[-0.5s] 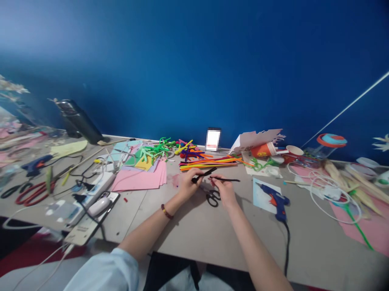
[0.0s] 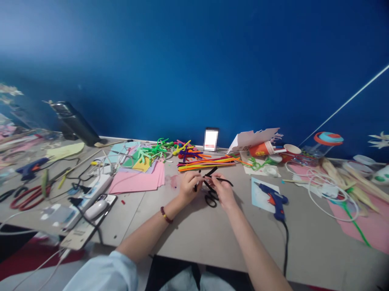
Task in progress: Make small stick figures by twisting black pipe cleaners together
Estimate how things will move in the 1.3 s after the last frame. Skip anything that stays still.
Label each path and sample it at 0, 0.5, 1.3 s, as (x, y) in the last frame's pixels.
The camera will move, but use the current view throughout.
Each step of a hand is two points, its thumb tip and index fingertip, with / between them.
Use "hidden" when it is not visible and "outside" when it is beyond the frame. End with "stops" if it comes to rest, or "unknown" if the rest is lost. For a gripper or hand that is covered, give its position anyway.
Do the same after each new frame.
black pipe cleaner figure: (208, 178) (205, 177) (197, 173)
left hand: (202, 180)/(205, 180) (200, 178)/(203, 174) (199, 173)/(197, 173)
right hand: (212, 177)/(212, 176) (209, 179)/(207, 179) (245, 157)/(244, 159)

